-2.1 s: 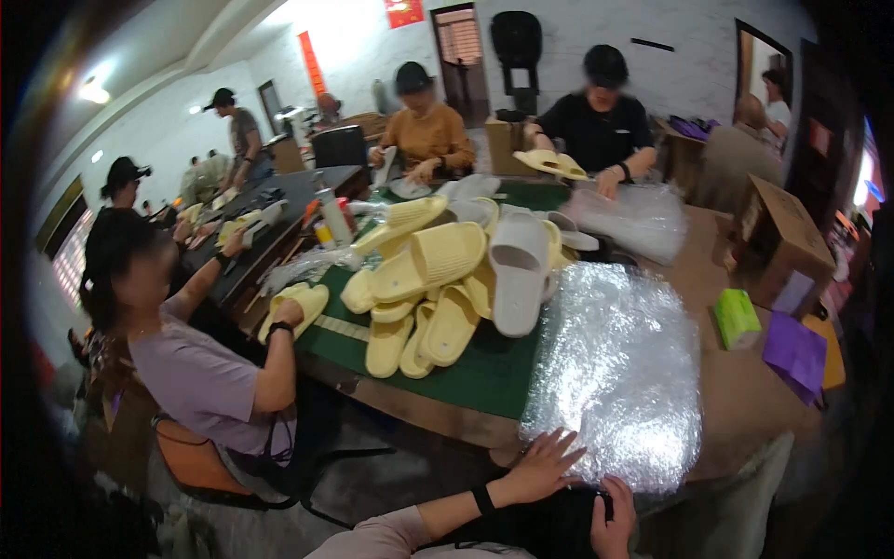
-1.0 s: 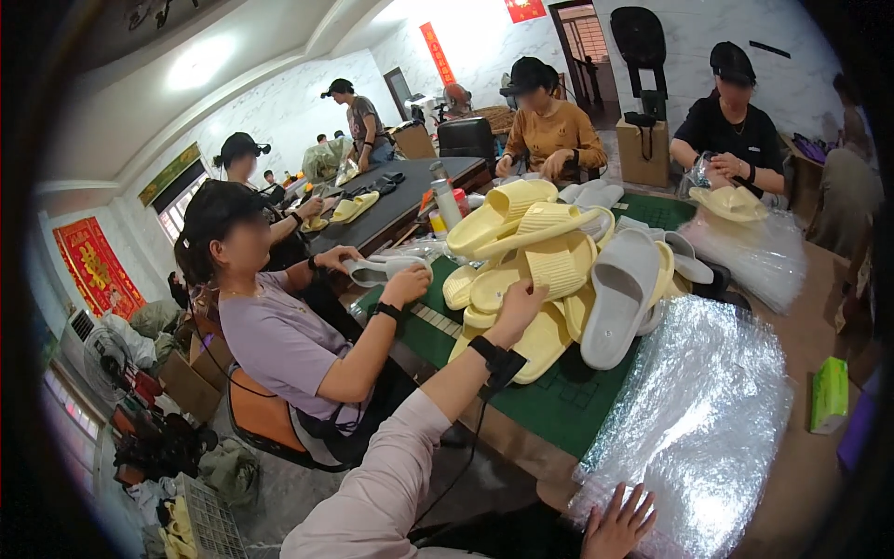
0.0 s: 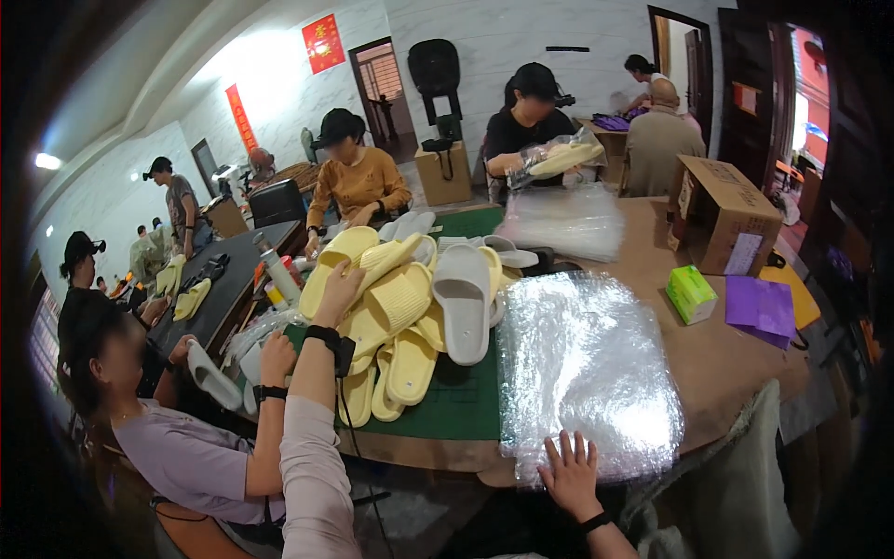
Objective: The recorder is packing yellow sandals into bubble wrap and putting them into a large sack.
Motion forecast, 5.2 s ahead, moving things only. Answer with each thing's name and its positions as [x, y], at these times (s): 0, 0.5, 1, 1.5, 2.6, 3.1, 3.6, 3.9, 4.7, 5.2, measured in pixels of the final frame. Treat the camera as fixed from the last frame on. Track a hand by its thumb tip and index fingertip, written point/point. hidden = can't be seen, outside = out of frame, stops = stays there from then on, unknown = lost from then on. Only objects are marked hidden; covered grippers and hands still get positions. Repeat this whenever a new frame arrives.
pair of yellow sandals: [356, 266] [346, 260] [429, 309] [555, 393] [568, 424] [568, 412] [573, 409] [571, 413] [609, 431] [616, 458]
left hand: [366, 270]/[349, 259] [366, 274]/[347, 253] [462, 369]/[450, 358] [590, 421]/[587, 408] [540, 457]/[544, 456] [550, 454]/[545, 440] [552, 450]/[544, 433] [557, 453]/[548, 438] [561, 480]/[564, 464] [558, 461]/[560, 453]
right hand: [541, 468]/[550, 441] [541, 467]/[550, 441] [546, 467]/[555, 440] [546, 470]/[561, 440] [558, 489]/[557, 475] [589, 460]/[608, 430] [590, 439]/[597, 419] [560, 428]/[564, 414] [616, 460]/[626, 435] [628, 480]/[628, 462]

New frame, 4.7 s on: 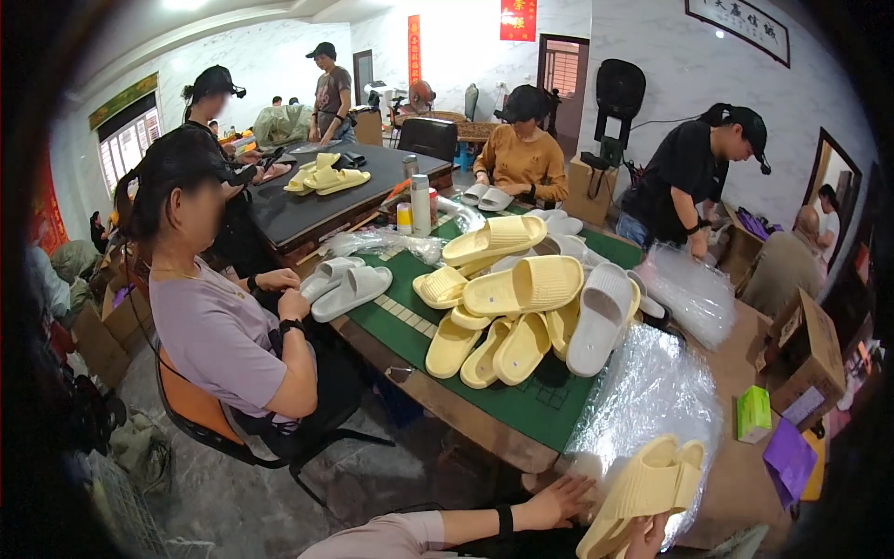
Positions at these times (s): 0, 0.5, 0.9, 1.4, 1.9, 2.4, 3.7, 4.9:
pair of yellow sandals: [644, 492] [643, 516] [623, 525] [624, 529] [573, 537] [555, 540] [561, 555] [576, 544]
clear plastic bag: [648, 416] [648, 416] [650, 424] [651, 426] [652, 427] [650, 429] [649, 437] [642, 436]
left hand: [576, 515]/[586, 502] [587, 496]/[593, 490] [572, 497]/[570, 492] [576, 484]/[578, 480] [571, 497]/[584, 482] [573, 489]/[582, 481] [579, 461]/[571, 459] [580, 503]/[596, 483]
right hand: [636, 519]/[652, 503] [642, 539]/[649, 525] [617, 550]/[632, 530] outside/[630, 538] outside/[579, 548] outside/[557, 548] outside outside

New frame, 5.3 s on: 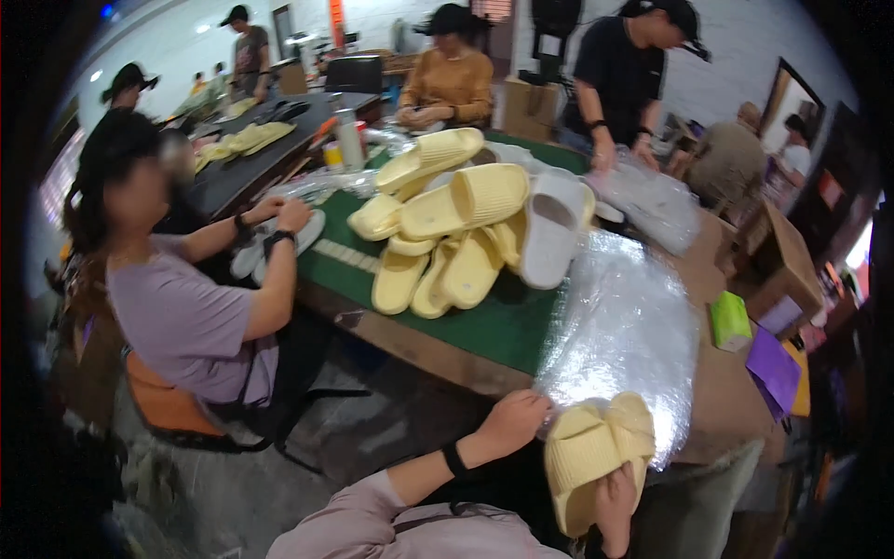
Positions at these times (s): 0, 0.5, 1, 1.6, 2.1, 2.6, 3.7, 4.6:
pair of yellow sandals: [596, 458] [593, 446] [589, 446] [580, 442] [593, 443] [595, 426] [614, 402] [589, 376]
clear plastic bag: [619, 340] [631, 343] [634, 347] [631, 349] [636, 349] [636, 365] [630, 363] [609, 360]
left hand: [545, 412]/[545, 404] [554, 414]/[558, 399] [541, 403]/[540, 396] [529, 402]/[525, 395] [529, 416]/[548, 397] [534, 417]/[552, 399] [544, 422]/[569, 391] [528, 422]/[540, 406]
right hand: [597, 478]/[597, 466] [580, 473]/[589, 471] [568, 470]/[576, 467] [553, 465]/[563, 460] [566, 459]/[575, 458] [573, 446]/[583, 438] [596, 414]/[599, 411] [557, 445]/[585, 412]

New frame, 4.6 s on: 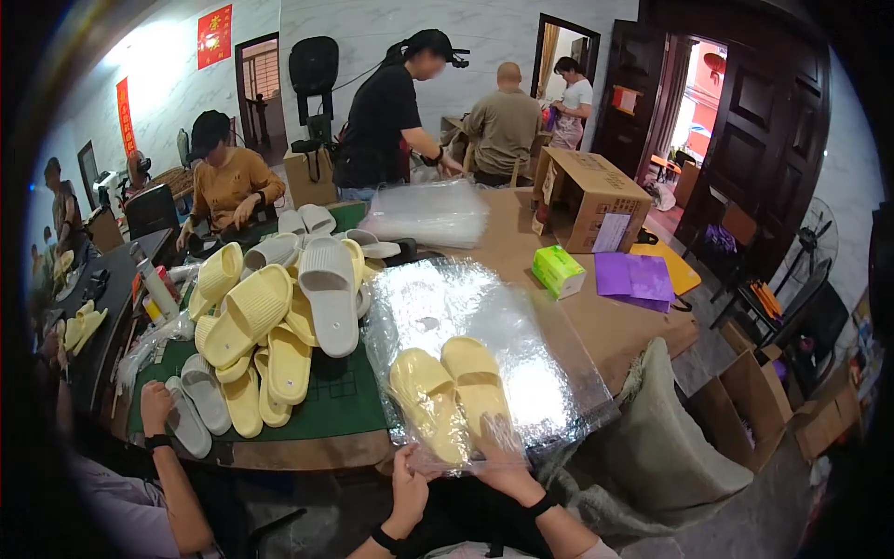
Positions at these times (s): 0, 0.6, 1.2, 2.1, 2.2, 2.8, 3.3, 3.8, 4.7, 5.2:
pair of yellow sandals: [450, 397] [439, 382] [441, 386] [480, 371] [499, 367] [648, 475] [597, 469] [579, 468] hidden hidden
clear plastic bag: [458, 375] [453, 374] [452, 376] [485, 370] [511, 370] [651, 465] [597, 469] [579, 468] hidden hidden
left hand: [422, 464]/[423, 445] [416, 463]/[431, 462] [418, 471]/[427, 475] [493, 491]/[490, 457] [492, 490]/[490, 455] [469, 475]/[470, 445] [465, 479]/[471, 446] [462, 480]/[469, 446] [465, 482]/[472, 447] [467, 476]/[460, 447]
right hand: [463, 468]/[467, 428] [469, 446]/[467, 415] [468, 447]/[476, 418] [515, 426]/[521, 406] [532, 425]/[538, 407] [676, 483]/[686, 474] [627, 496]/[630, 488] [589, 495]/[596, 493] [590, 515]/[585, 504] [510, 473]/[506, 459]

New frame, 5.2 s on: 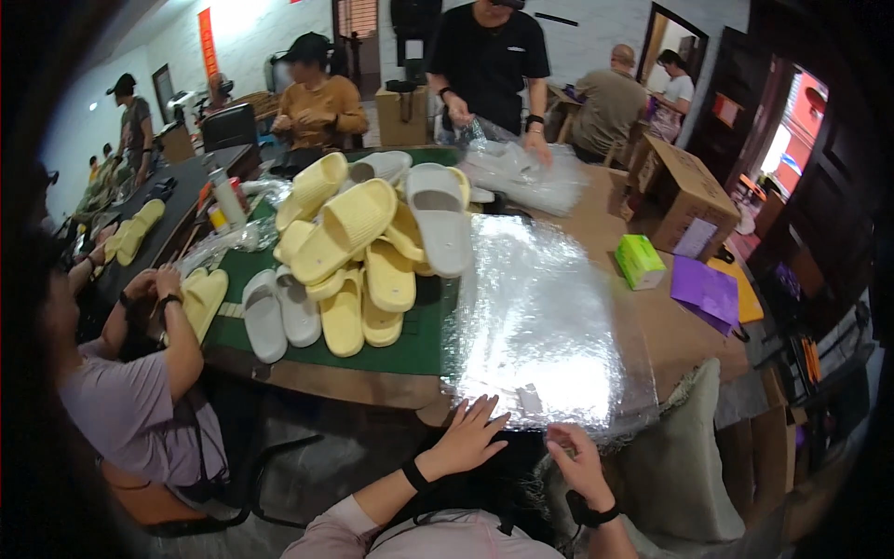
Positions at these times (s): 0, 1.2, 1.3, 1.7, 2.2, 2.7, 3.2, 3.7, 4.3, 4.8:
pair of yellow sandals: [335, 224] [307, 185] [309, 173] [437, 283] [532, 364] [531, 358] [534, 352] [549, 361] [555, 357] [633, 392]
left hand: [502, 442]/[504, 411] [283, 248]/[287, 247] [278, 249]/[282, 244] [355, 351]/[355, 317] [500, 394]/[497, 376] [487, 410]/[486, 383] [479, 405]/[480, 381] [520, 427]/[513, 408] [510, 430]/[514, 420] [557, 436]/[570, 409]
right hand: [545, 450]/[545, 434] [484, 437]/[496, 402] [484, 437]/[496, 401] [482, 437]/[494, 401] [480, 437]/[493, 401] [534, 406]/[546, 384] [561, 387]/[586, 364] [558, 383]/[567, 365] [550, 367]/[552, 358] [625, 414]/[641, 395]

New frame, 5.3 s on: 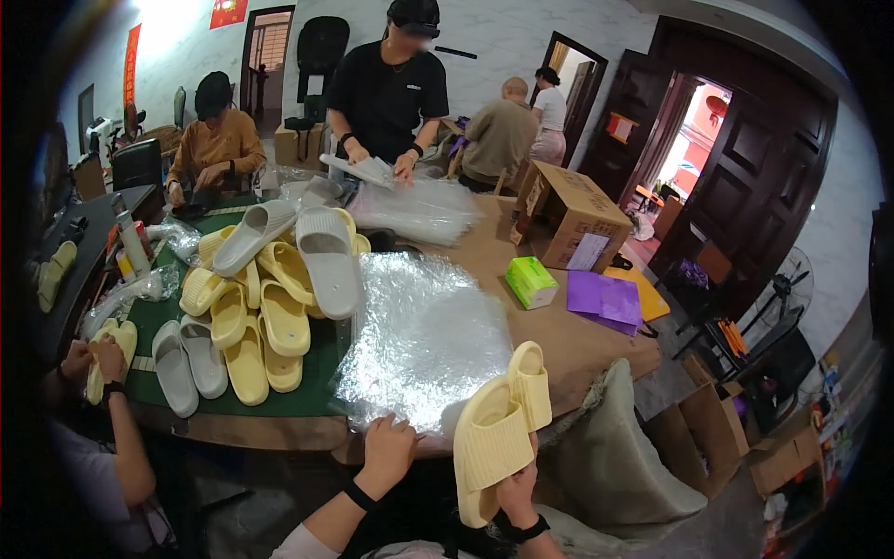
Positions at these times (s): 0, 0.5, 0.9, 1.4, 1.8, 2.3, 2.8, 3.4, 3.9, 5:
pair of yellow sandals: [500, 430] [490, 435] [454, 451] [433, 489] [420, 501] [423, 500] [421, 499] [441, 494] [442, 501] [473, 460]
left hand: [413, 439]/[411, 439] [379, 436]/[375, 428] [392, 451]/[394, 426] [380, 437]/[380, 423] [386, 411]/[376, 406] [381, 427]/[381, 406] [395, 431]/[396, 422] [391, 440]/[396, 414] [388, 420]/[386, 417] [416, 432]/[420, 414]
right hand: [495, 456]/[520, 427] [482, 463]/[510, 430] [466, 484]/[469, 455] [459, 523]/[441, 497] [449, 538]/[430, 511] [449, 538]/[432, 509] [449, 536]/[431, 509] [465, 524]/[447, 501] [467, 527]/[449, 506] [480, 485]/[478, 469]

